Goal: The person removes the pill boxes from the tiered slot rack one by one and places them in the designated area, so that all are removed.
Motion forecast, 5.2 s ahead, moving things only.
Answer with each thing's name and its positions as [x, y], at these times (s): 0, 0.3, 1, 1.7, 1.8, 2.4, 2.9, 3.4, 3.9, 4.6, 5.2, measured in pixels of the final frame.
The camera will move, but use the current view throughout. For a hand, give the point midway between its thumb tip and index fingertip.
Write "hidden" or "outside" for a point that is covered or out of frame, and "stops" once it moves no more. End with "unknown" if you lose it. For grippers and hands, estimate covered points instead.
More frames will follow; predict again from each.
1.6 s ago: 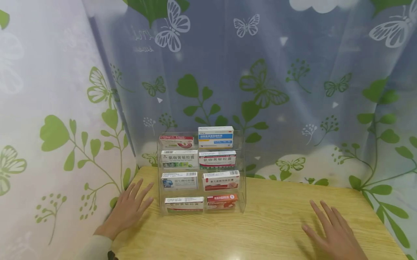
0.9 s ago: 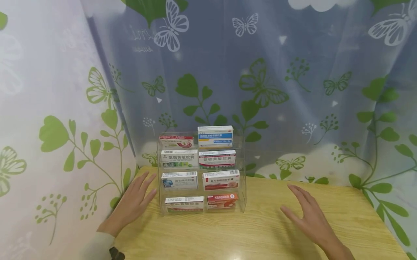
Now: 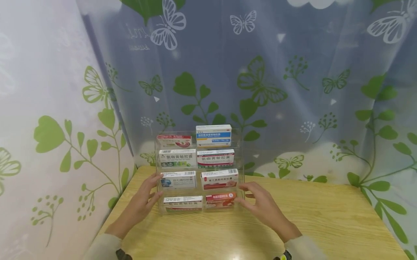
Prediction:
small red pill box: [220, 200] [220, 200] [220, 201] [220, 192] [222, 190] [260, 176] [272, 187] [273, 199] stops
right hand: [234, 189] [226, 189] [221, 195] [227, 187] [230, 184] [267, 170] [275, 179] [274, 188] [273, 189] [277, 181] [260, 159]

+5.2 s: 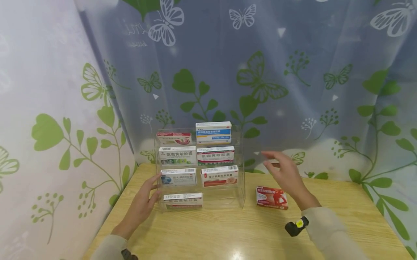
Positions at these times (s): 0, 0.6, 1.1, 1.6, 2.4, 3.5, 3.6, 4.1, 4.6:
white pill box with green and magenta bands: [183, 201] [183, 201] [183, 201] [182, 200] [198, 186] [280, 175] [284, 176] [307, 188] [310, 201]
right hand: [260, 157] [217, 174] [202, 191] [198, 195] [215, 180] [295, 167] [299, 168] [319, 176] [321, 186]

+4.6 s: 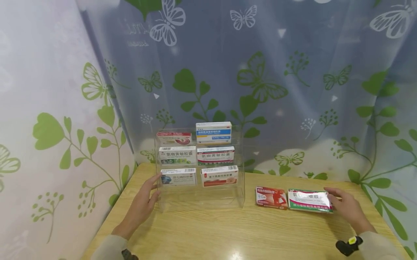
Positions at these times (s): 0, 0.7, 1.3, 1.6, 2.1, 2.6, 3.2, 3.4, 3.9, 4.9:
white pill box with red stripe: [220, 176] [220, 176] [220, 176] [220, 176] [220, 176] [220, 176] [220, 177] [219, 177] [215, 170] [292, 164]
right hand: [320, 186] [311, 195] [303, 179] [286, 169] [255, 160] [228, 163] [223, 171] [223, 172] [221, 164] [299, 154]

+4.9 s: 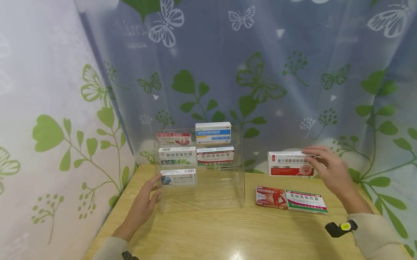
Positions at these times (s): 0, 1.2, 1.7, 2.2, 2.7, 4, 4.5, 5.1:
white pill box with red stripe: [291, 164] [360, 213] [356, 215] [353, 213] [347, 208] stops
right hand: [298, 154] [366, 196] [358, 201] [351, 209] [344, 202] [339, 190] [311, 169] [267, 152]

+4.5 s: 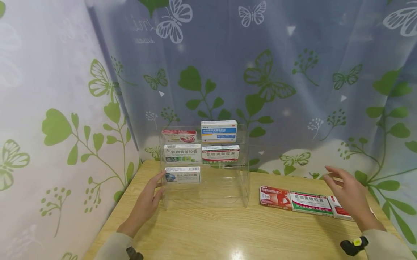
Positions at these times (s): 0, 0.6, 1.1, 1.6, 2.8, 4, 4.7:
white pill box with blue head picture: [182, 176] [182, 176] [182, 176] [182, 176] [185, 173] [256, 175] [279, 219]
right hand: [318, 170] [273, 152] [230, 157] [207, 165] [199, 167] [270, 167] [290, 205]

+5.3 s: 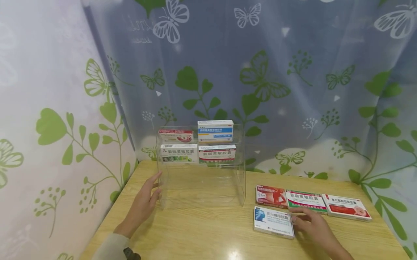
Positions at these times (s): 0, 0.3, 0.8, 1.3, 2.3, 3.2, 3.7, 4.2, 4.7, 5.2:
white pill box with crimson and dark green bands: [217, 153] [217, 153] [217, 153] [217, 153] [217, 153] [217, 153] [217, 153] [217, 153] [216, 155] [220, 140]
right hand: [285, 209] [282, 217] [281, 214] [282, 213] [285, 210] [266, 158] [240, 146] [225, 145] [226, 147] [232, 135]

